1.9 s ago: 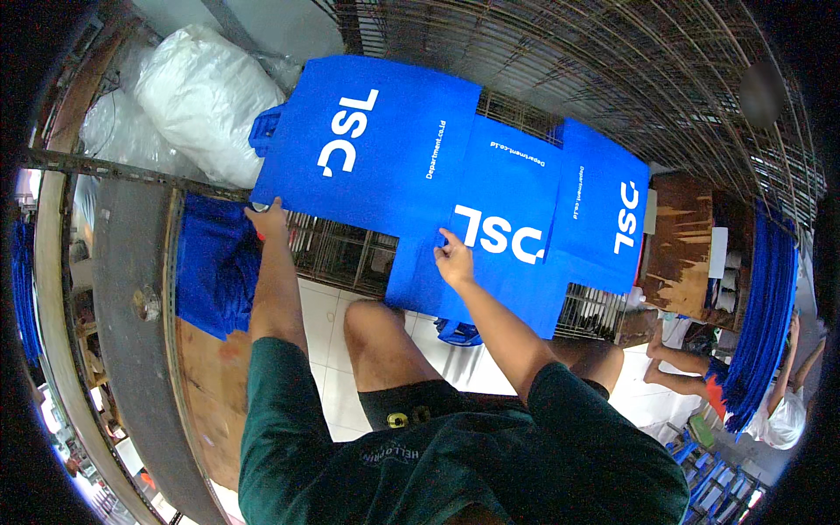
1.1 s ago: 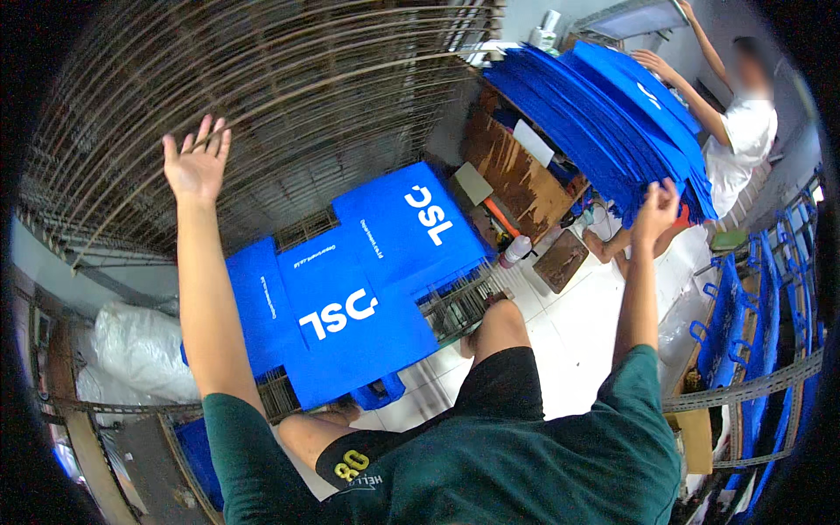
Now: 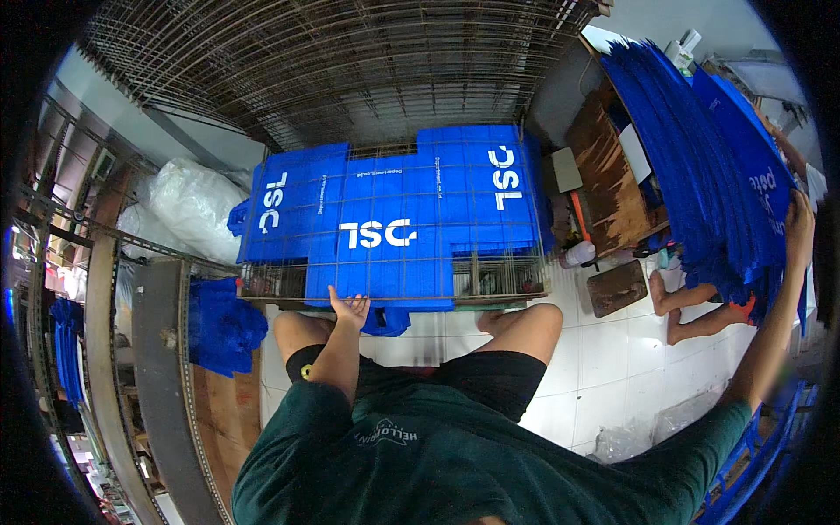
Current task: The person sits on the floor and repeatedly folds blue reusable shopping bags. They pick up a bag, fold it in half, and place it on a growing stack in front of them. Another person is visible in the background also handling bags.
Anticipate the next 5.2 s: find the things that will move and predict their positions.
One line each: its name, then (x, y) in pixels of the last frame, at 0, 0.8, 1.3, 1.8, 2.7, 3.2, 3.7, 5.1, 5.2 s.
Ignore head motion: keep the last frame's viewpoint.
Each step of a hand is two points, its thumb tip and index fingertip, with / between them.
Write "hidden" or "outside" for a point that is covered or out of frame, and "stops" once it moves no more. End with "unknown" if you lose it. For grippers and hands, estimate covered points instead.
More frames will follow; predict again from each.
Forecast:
blue DSL tote bag: (755, 164) (458, 246) (349, 265) (253, 248) (321, 241) (393, 222) (375, 227) (385, 229) (385, 229)
left hand: (330, 282)/(355, 292) (375, 235)/(411, 235) (307, 208)/(307, 197) (154, 193)/(171, 182) (216, 215)/(234, 198) (325, 277)/(327, 268) (305, 283)/(304, 272) (308, 283)/(294, 272) (306, 284)/(293, 273)
right hand: (800, 206)/(802, 193) (423, 240)/(402, 226) (322, 364)/(304, 280) (393, 284)/(369, 296) (446, 286)/(453, 230) (468, 287)/(473, 271) (458, 289)/(463, 278) (481, 273)/(491, 264) (496, 263)/(506, 255)

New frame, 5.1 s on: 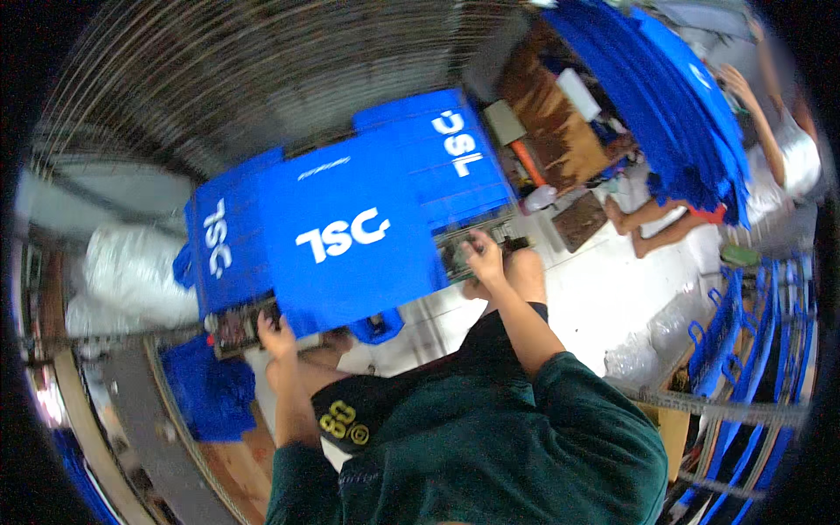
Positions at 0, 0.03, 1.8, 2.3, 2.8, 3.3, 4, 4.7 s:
blue DSL tote bag: (689, 68) (689, 68) (451, 260) (380, 395) (459, 179) (450, 154) (442, 150) (443, 150)
left hand: (282, 318)/(263, 312) (282, 320)/(263, 314) (443, 351)/(418, 225) outside/(164, 449) (337, 225)/(319, 159) (390, 236)/(370, 216) (392, 230)/(386, 230) (390, 233)/(386, 235)
right hand: (465, 246)/(472, 234) (482, 232)/(488, 222) (592, 291)/(554, 277) (521, 332)/(497, 301) (597, 160)/(583, 123) (540, 159)/(546, 141) (532, 154)/(527, 143) (531, 158)/(526, 146)

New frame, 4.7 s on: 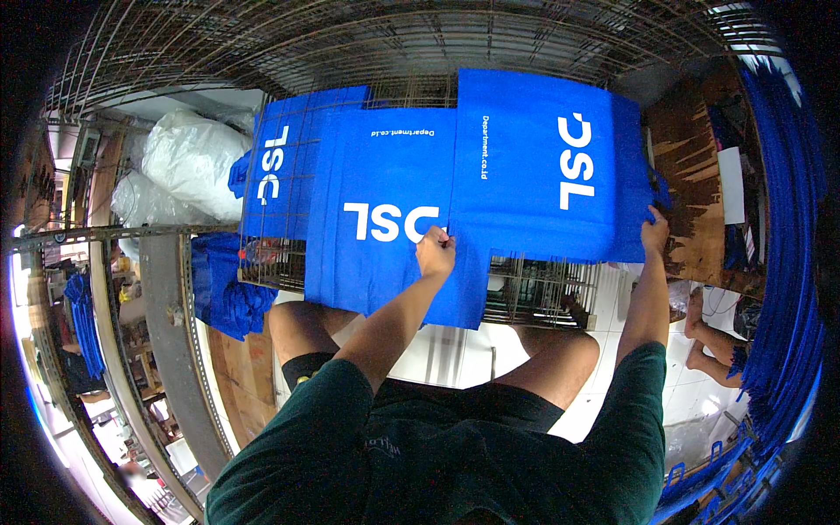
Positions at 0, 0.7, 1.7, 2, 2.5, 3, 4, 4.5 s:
left hand: (451, 238)/(444, 239) (449, 256)/(438, 254) (418, 350)/(411, 342) (421, 355)/(413, 343) (424, 363)/(419, 350) (421, 364)/(414, 350) (406, 363)/(401, 350) (403, 363)/(398, 352)
right hand: (647, 223)/(650, 205) (612, 300)/(617, 293) (575, 332)/(582, 326) (572, 331)/(579, 326) (572, 328)/(578, 322) (573, 320)/(580, 315) (680, 295)/(689, 274) unknown

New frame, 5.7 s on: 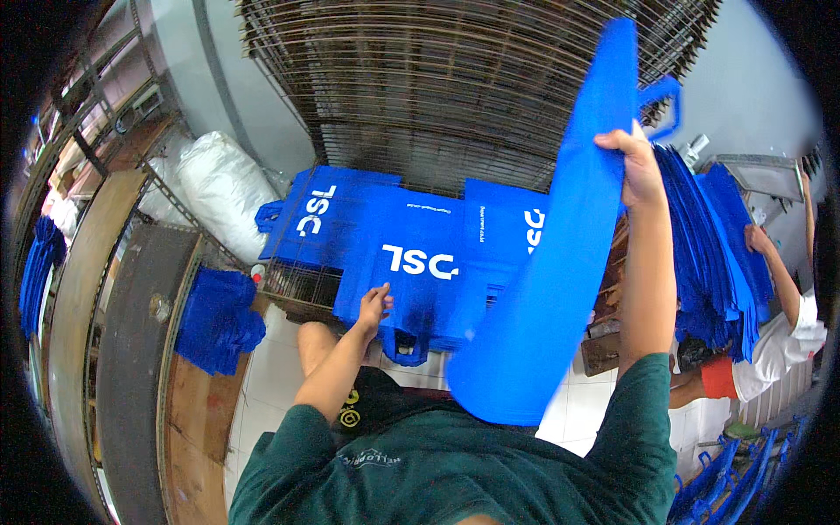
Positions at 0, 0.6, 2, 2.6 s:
blue DSL tote bag: (564, 249) (470, 192) (259, 220) (275, 167)
left hand: (387, 283)/(390, 291) (346, 214)/(368, 218) (171, 159)/(181, 156) (216, 160)/(225, 154)
right hand: (600, 136)/(598, 108) (592, 127)/(563, 63) (365, 221)/(358, 206) (377, 187)/(378, 167)

